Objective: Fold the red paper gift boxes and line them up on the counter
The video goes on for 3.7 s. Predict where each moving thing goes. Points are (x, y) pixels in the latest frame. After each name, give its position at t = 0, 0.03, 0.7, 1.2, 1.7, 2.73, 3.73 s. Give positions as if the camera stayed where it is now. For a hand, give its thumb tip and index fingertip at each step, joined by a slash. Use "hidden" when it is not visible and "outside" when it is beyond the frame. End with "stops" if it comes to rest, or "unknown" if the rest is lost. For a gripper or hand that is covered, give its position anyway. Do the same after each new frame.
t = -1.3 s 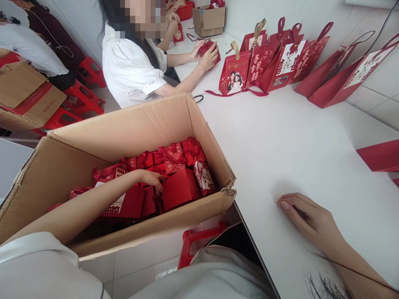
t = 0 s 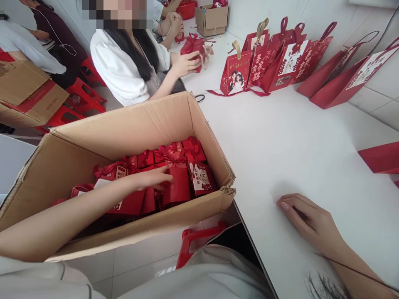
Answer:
red gift box with cut-out handle: (176, 184) (175, 184) (163, 190) (154, 194) (137, 177) (184, 179) (173, 191)

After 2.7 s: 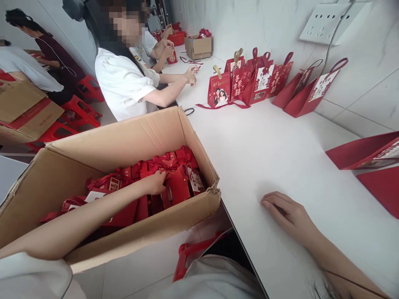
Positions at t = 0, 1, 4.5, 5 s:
red gift box with cut-out handle: (177, 187) (165, 198) hidden hidden
red gift box with white picture flap and loop: (383, 189) (383, 189) outside outside
left hand: (169, 186)/(170, 177) (159, 192)/(165, 188) outside outside
right hand: (269, 205)/(264, 207) (268, 205)/(264, 208) outside outside

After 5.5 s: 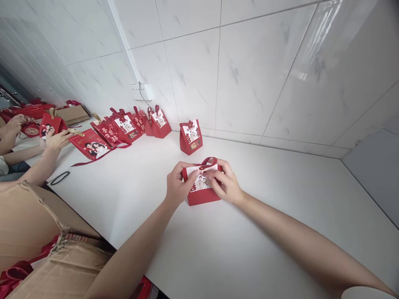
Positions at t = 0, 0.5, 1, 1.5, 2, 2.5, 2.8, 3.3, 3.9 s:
red gift box with white picture flap and loop: (203, 185) (214, 183) (219, 173) (220, 172) (222, 173) (222, 172) (222, 172) (222, 175) (225, 184)
left hand: (199, 172)/(195, 169) (214, 170)/(212, 162) (219, 159)/(215, 155) (221, 159)/(216, 159) (222, 158)/(219, 160) (221, 157)/(215, 162) (221, 158)/(215, 161) (221, 162)/(218, 167) (223, 166)/(222, 171)
right hand: (212, 177)/(205, 175) (218, 160)/(224, 144) (226, 154)/(227, 154) (229, 153)/(234, 148) (225, 153)/(225, 155) (230, 155)/(229, 157) (228, 155)/(227, 158) (229, 162)/(229, 165) (229, 168)/(229, 173)

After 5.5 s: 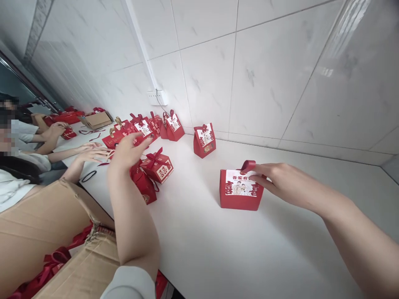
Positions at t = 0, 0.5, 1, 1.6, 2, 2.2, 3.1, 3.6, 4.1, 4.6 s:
red gift box with white picture flap and loop: (241, 190) (238, 189) (239, 188) (238, 186) (233, 179) (227, 176) (231, 174) (234, 177) stops
red ribbon-tied box with cream label: (160, 168) (180, 161) (235, 147) stops
red ribbon-tied box with gold emblem: (145, 186) (160, 181) (188, 182) (211, 171) (210, 167) (207, 166) hidden hidden hidden hidden
left hand: (154, 141)/(149, 137) (166, 155)/(158, 151) (192, 168)/(189, 147) (213, 165)/(212, 143) (212, 158)/(210, 145) (213, 145)/(216, 144) (226, 157)/(226, 157) (234, 158)/(232, 162) (234, 158)/(231, 163) (231, 163)/(232, 160)
right hand: (255, 177)/(249, 180) (253, 176)/(247, 179) (254, 176)/(246, 178) (252, 173)/(248, 176) (245, 164)/(237, 162) (238, 166)/(238, 159) (237, 170)/(239, 161) (247, 165)/(242, 160) (247, 166)/(242, 161) (246, 165)/(241, 157)

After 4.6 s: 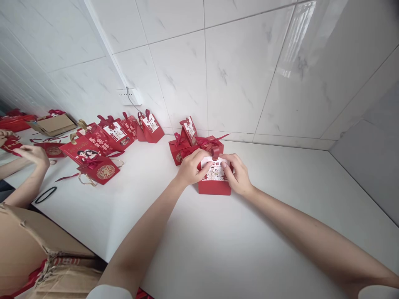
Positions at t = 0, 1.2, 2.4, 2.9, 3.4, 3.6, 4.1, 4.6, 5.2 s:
red gift box with white picture flap and loop: (214, 176) (216, 178) (215, 177) (216, 181) (217, 180) (217, 180) (217, 180) (218, 175) (227, 160)
left hand: (211, 163)/(211, 160) (214, 159)/(212, 165) (214, 160)/(213, 163) (212, 164)/(213, 162) (213, 162)/(214, 160) (214, 161)/(215, 160) (214, 161)/(211, 162) (214, 186)/(215, 170) (216, 171)/(215, 166)
right hand: (225, 164)/(220, 157) (223, 162)/(221, 162) (220, 161)/(218, 161) (217, 167)/(221, 164) (220, 160)/(221, 162) (221, 160)/(220, 162) (221, 163)/(220, 163) (232, 188)/(217, 172) (241, 166)/(238, 168)

